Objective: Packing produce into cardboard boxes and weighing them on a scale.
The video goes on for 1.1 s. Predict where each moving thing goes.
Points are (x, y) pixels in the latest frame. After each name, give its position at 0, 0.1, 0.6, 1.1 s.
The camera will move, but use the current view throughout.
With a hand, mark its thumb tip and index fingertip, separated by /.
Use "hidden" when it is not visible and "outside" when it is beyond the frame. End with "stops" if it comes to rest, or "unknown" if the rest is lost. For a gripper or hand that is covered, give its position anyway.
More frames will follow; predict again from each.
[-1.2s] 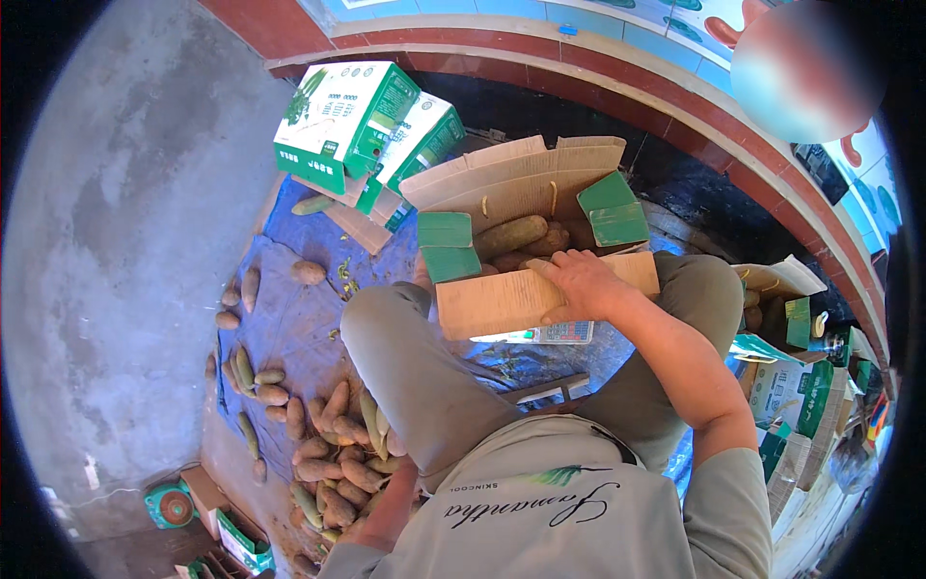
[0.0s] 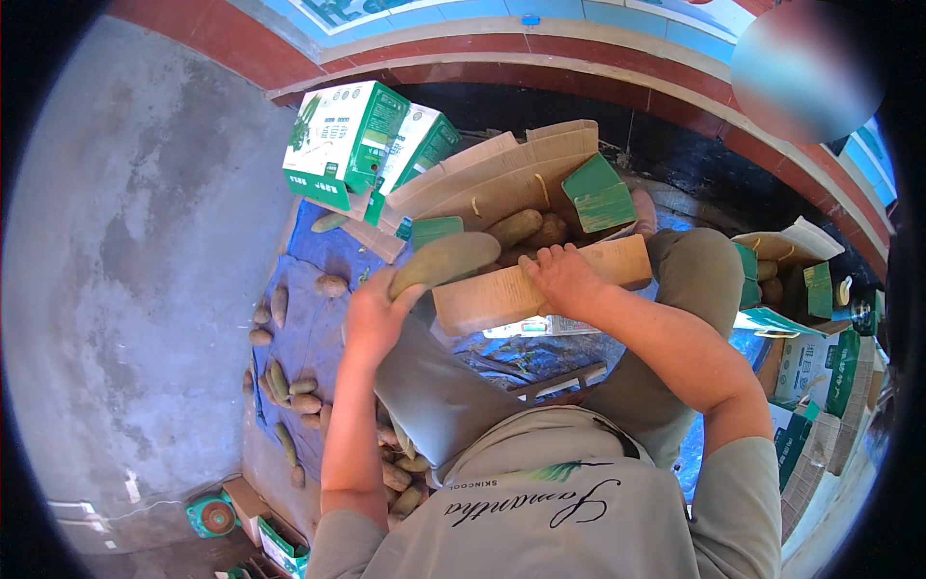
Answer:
long green-brown cucumber: (446, 261) (454, 259) (510, 237) (501, 253)
left hand: (418, 285)/(404, 282) (443, 272)/(426, 262) (511, 234)/(509, 214) (376, 281)/(370, 266)

